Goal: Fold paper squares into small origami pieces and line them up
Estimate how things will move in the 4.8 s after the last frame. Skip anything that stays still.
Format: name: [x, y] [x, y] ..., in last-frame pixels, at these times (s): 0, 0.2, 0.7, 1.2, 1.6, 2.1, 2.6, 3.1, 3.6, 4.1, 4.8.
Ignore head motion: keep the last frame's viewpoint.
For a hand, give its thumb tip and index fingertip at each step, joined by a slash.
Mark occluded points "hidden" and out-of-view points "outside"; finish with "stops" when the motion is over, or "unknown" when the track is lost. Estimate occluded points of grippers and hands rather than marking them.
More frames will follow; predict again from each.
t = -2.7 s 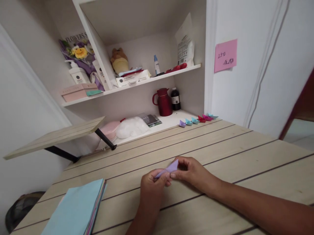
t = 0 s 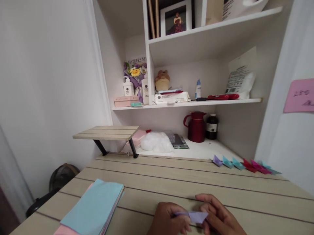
purple origami boat: [195, 216] [187, 211] [190, 214] [198, 224] [196, 225] [196, 210] [198, 222] [198, 222] [199, 224] [204, 230] [204, 231]
left hand: [184, 220]/[191, 229] [179, 215]/[184, 225] [181, 216]/[187, 225] [188, 224]/[193, 228] [190, 225]/[194, 229] [184, 228]/[188, 199] [189, 230]/[196, 232] [189, 226]/[192, 231] [188, 226]/[193, 232] [193, 234]/outside outside
right hand: [202, 204]/[195, 199] [202, 200]/[198, 199] [205, 234]/[201, 204] [210, 232]/[206, 227] [208, 231]/outside [212, 220]/[208, 222] [212, 221]/[206, 226] [215, 221]/[209, 223] [217, 224]/[206, 223] outside/[202, 220] [210, 229]/[207, 230]

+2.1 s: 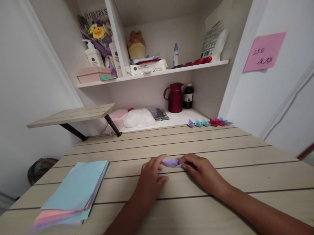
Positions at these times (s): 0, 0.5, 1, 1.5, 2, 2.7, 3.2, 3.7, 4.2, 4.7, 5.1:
purple origami boat: [172, 163] [174, 171] [174, 170] [174, 172] [177, 175] [178, 175] [179, 178] [178, 176] [180, 163] [182, 165] [182, 166]
left hand: [163, 178]/[166, 157] [167, 178]/[172, 178] [167, 176]/[169, 178] [166, 176]/[170, 178] [170, 180]/[172, 181] [172, 181]/[175, 183] [175, 182]/[177, 185] [171, 179]/[179, 181] [167, 179]/[175, 161] [165, 179]/[173, 166] [167, 179]/[175, 173]
right hand: [183, 166]/[180, 168] [183, 167]/[179, 171] [185, 166]/[181, 169] [187, 168]/[179, 169] [184, 179]/[176, 168] [182, 172]/[180, 174] [184, 175]/[178, 176] [184, 175]/[180, 176] [185, 162]/[189, 168] [200, 175]/[189, 157] [197, 174]/[195, 173]

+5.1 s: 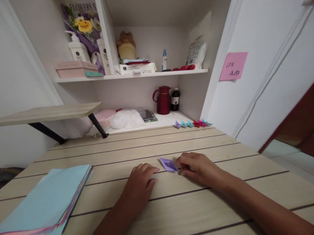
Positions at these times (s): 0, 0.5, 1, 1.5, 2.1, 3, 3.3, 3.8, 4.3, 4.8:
purple origami boat: [169, 165] [170, 163] [168, 155] [167, 157] [168, 159] [165, 156] [163, 156] [157, 155] stops
left hand: [155, 180]/[162, 173] [155, 181]/[161, 178] [154, 180]/[160, 179] [153, 178]/[159, 178] [150, 173]/[156, 175] [149, 170]/[154, 171] stops
right hand: [183, 172]/[180, 171] [177, 168]/[178, 171] [174, 160]/[175, 163] [175, 162]/[171, 154] [175, 164]/[172, 156] [174, 160]/[174, 163] [176, 155]/[175, 156] [178, 159]/[172, 142] [177, 159]/[170, 145] [178, 160]/[169, 149]

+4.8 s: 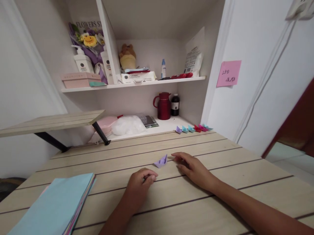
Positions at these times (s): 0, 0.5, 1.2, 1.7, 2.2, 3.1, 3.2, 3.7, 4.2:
purple origami boat: [161, 162] [162, 162] [158, 168] [158, 169] [161, 163] [172, 128] [172, 128] [172, 131] [172, 131]
right hand: [181, 167]/[172, 156] [180, 169]/[171, 152] [175, 170]/[169, 158] [168, 174]/[162, 169] [168, 170]/[167, 175] [175, 130]/[174, 132] stops

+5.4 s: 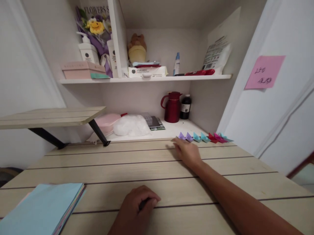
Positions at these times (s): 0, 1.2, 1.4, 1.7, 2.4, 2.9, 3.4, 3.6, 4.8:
left hand: [155, 198]/[160, 206] outside outside/[36, 225] outside outside outside outside outside outside
right hand: [175, 147]/[172, 144] [161, 232]/[153, 211] [161, 232]/[153, 211] [161, 229]/[154, 208] [165, 225]/[156, 205] [166, 225]/[156, 206] [167, 227]/[157, 206] stops

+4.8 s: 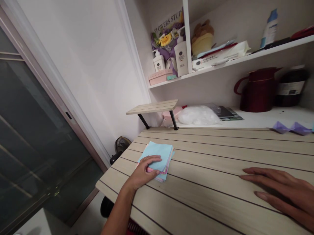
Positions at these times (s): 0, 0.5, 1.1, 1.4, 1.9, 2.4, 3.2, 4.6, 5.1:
light blue paper square: [156, 155] [156, 155] [156, 155] [156, 155] [156, 155] [156, 155] [156, 155] [162, 155] [163, 155]
left hand: [161, 173]/[163, 161] [160, 171]/[162, 162] [160, 171]/[162, 161] [161, 173]/[163, 162] [161, 174]/[163, 165] [161, 171]/[162, 164] [155, 164]/[160, 162] [167, 153]/[161, 149] [171, 160]/[162, 143]

